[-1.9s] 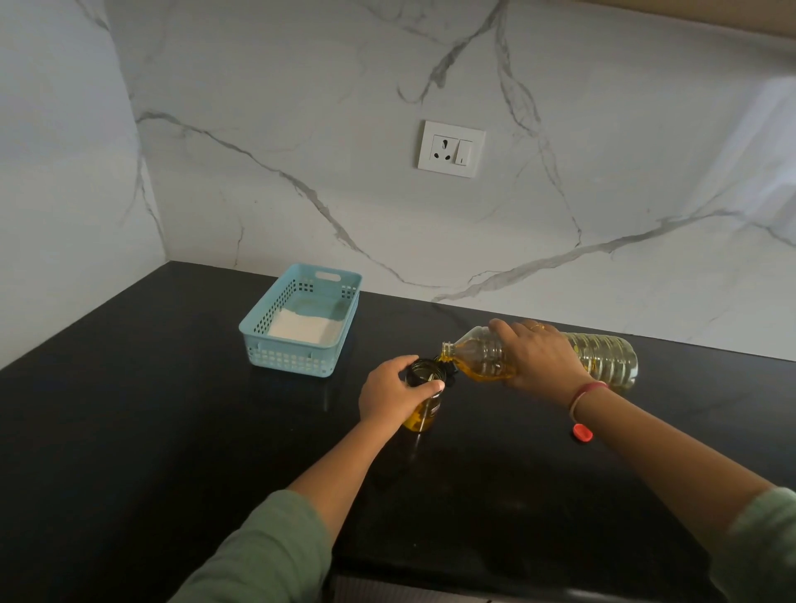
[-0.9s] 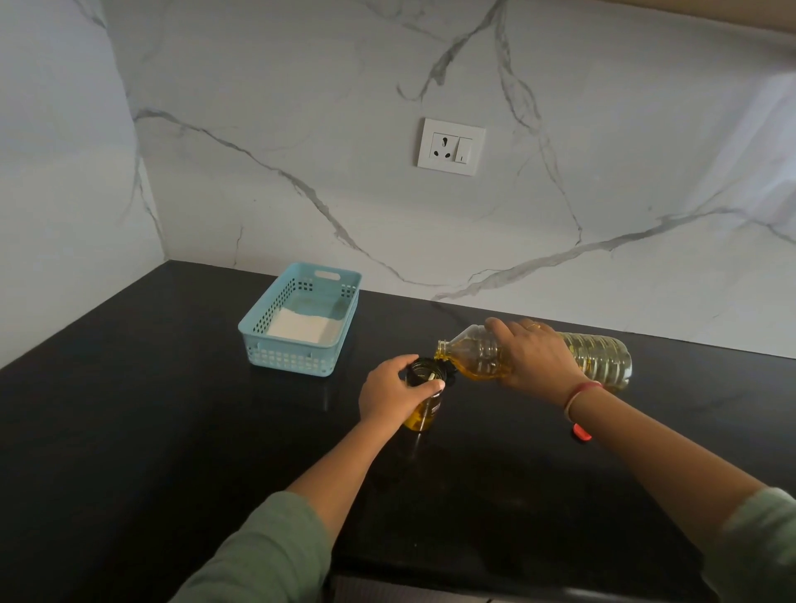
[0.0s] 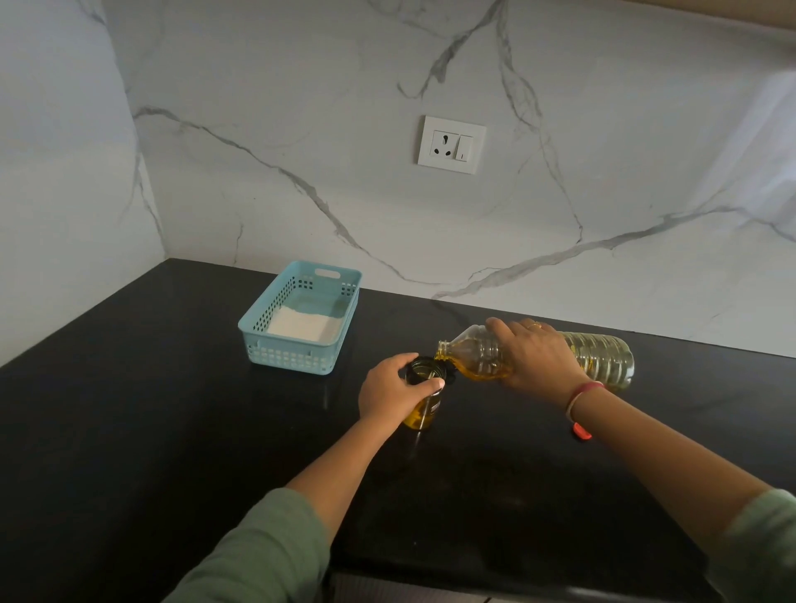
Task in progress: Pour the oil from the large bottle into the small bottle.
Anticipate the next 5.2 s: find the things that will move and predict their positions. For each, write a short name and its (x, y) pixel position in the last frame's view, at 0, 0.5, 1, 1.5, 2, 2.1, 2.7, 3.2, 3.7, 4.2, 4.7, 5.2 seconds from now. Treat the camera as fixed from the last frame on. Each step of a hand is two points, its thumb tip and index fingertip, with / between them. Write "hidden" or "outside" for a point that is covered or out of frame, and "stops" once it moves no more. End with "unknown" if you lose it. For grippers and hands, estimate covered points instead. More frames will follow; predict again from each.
large clear plastic oil bottle: (539, 357) (540, 356) (540, 356) (541, 356) (542, 355) (543, 356) (544, 354) (543, 355) (545, 355) (543, 356) (531, 371) (533, 389)
right hand: (490, 374)/(488, 320) (493, 373)/(490, 322) (492, 373)/(489, 320) (491, 374)/(488, 321) (492, 373)/(490, 320) (493, 374)/(491, 321) (494, 374)/(491, 321) (496, 375)/(492, 324) (494, 375)/(491, 322) (493, 372)/(491, 319) (483, 383)/(484, 331) (489, 404)/(488, 346)

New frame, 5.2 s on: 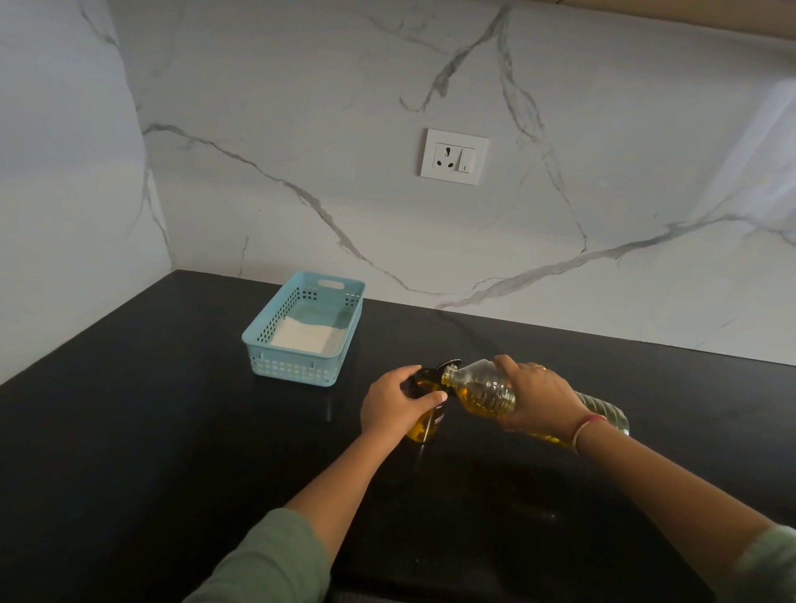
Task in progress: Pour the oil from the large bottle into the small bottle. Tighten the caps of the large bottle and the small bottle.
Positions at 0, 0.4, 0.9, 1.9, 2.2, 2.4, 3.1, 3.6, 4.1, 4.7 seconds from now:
large clear plastic oil bottle: (537, 402) (543, 410) (533, 378) (551, 396) (553, 395) (557, 395) (556, 394) (553, 393) (547, 386) (571, 385)
red bottle cap: (589, 444) (589, 444) (589, 444) (589, 444) (592, 442) (585, 446) (600, 303) (577, 316) (574, 311) (602, 314)
left hand: (446, 393)/(419, 364) (446, 393)/(419, 364) (470, 367)/(429, 329) (589, 370)/(561, 331) (591, 368)/(563, 332) (595, 369)/(562, 333) (593, 369)/(559, 331) (589, 367)/(557, 329) (588, 360)/(556, 323) (622, 360)/(584, 324)
right hand: (493, 417)/(491, 358) (501, 420)/(505, 358) (509, 367)/(544, 328) (587, 432)/(587, 401) (587, 443)/(584, 416) (581, 450)/(571, 430) (592, 312)/(600, 303) (569, 324)/(559, 307) (566, 319)/(559, 304) (595, 325)/(586, 309)

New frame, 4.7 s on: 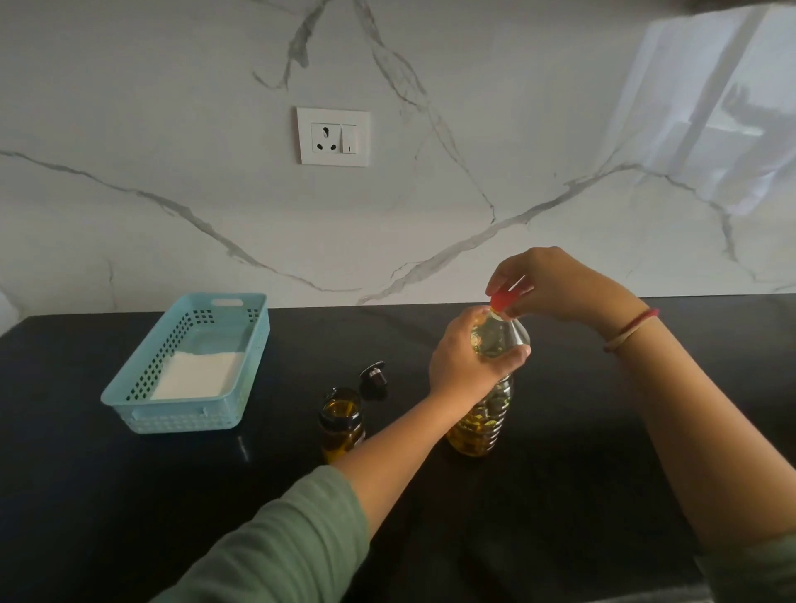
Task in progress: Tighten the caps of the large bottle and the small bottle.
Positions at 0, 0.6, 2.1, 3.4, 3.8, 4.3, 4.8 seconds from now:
left hand: (530, 345)/(491, 309) (532, 345)/(503, 305) (530, 343)/(495, 306) (530, 345)/(494, 308) (542, 347)/(494, 304) (429, 361)/(387, 308) (357, 397)/(327, 353)
right hand: (498, 313)/(487, 296) (481, 301)/(519, 287) (495, 305)/(505, 299) (497, 306)/(498, 298) (476, 247)/(511, 234) (380, 296)/(385, 271) (371, 375)/(378, 352)

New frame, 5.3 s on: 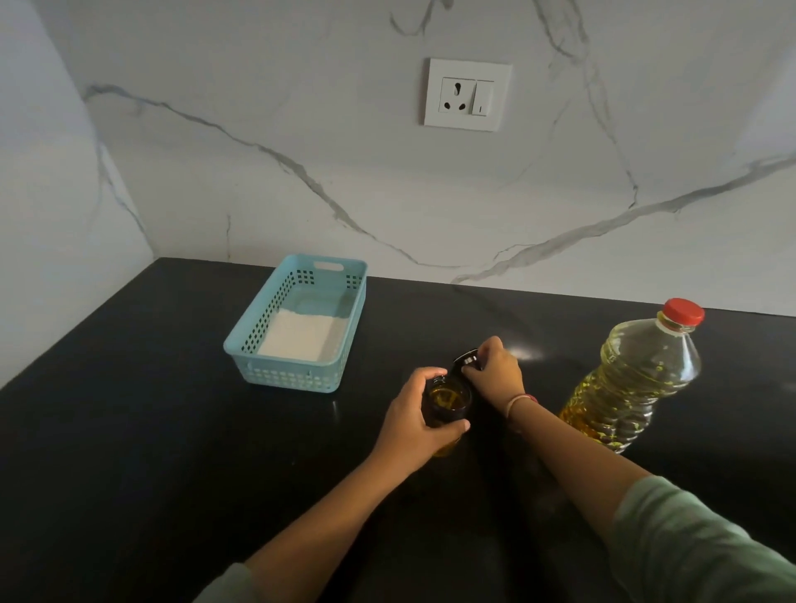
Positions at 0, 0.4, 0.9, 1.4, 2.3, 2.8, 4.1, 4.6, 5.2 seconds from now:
black bottle cap: (468, 363) (469, 329) (455, 381) (451, 386) (449, 394) (452, 387) (458, 382) stops
left hand: (468, 425)/(446, 373) (468, 427)/(444, 375) (469, 426)/(444, 381) (469, 424)/(445, 385) (469, 424)/(443, 386) (469, 425)/(444, 387) (474, 433)/(445, 394) stops
right hand: (466, 366)/(480, 356) (469, 331)/(479, 326) (459, 379)/(445, 366) (447, 383)/(438, 367) (433, 377)/(463, 375) (434, 381)/(436, 355) (591, 444)/(605, 421) (598, 433)/(651, 417) (593, 429)/(663, 404)

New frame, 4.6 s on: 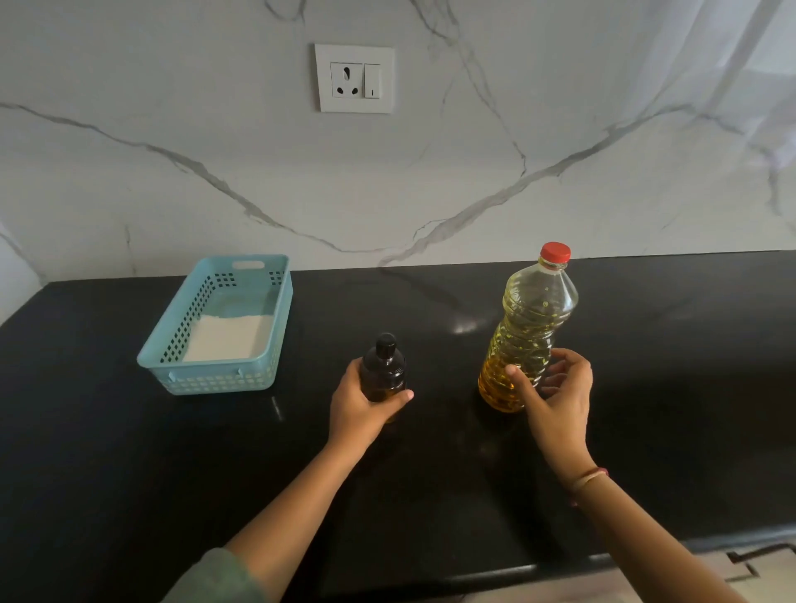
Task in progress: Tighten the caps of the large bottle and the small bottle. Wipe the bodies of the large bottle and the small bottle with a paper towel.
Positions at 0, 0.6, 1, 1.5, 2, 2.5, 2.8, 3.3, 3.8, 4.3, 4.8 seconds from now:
white paper towel: (229, 338) (229, 338) (229, 338) (229, 338) (229, 338) (229, 338) (229, 338) (215, 336) (190, 288) (285, 237) (580, 417)
left hand: (411, 394)/(382, 365) (412, 395)/(383, 364) (371, 380)/(332, 341) (257, 310)/(249, 301) (223, 328)/(229, 319) (187, 310)/(190, 307) (188, 328)/(183, 316) (191, 310)/(190, 314) (203, 259)/(204, 257) (280, 183)/(286, 160) (511, 280)/(506, 234)
right hand: (509, 371)/(551, 350) (505, 368)/(559, 337) (465, 406)/(503, 378) (372, 290)/(383, 266) (276, 295)/(269, 289) (270, 293)/(260, 294) (270, 303)/(264, 300) (266, 306)/(252, 289) (211, 284)/(212, 271) (327, 204)/(340, 215) (559, 339)/(555, 343)

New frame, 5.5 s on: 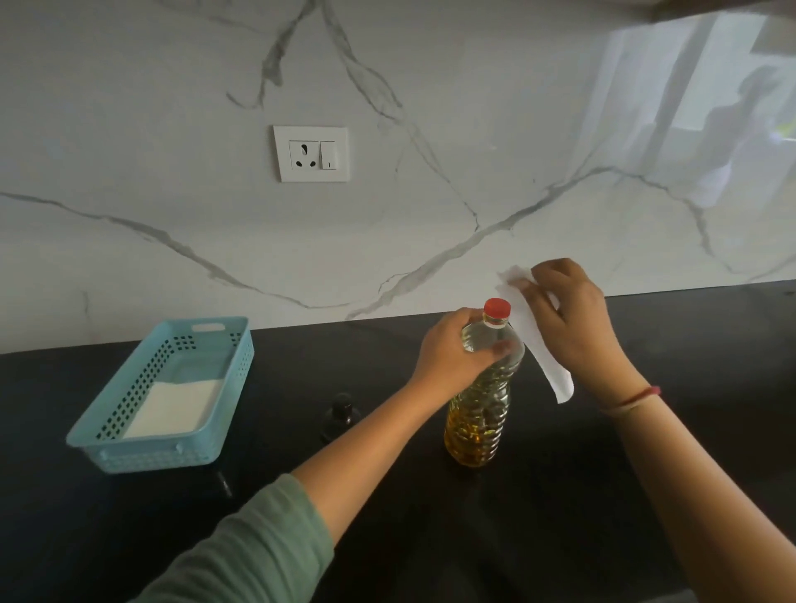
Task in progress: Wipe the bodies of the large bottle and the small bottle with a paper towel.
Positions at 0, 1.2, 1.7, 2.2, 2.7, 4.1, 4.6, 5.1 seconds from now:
white paper towel: (539, 333) (520, 338) (519, 337) (508, 324) (523, 347) (524, 354) (520, 348) (522, 344)
right hand: (525, 279)/(519, 284) (527, 310)/(517, 266) (526, 298)/(517, 257) (505, 301)/(502, 263) (525, 311)/(510, 324) (516, 323)/(514, 306) (520, 323)/(527, 296) (514, 322)/(511, 314)

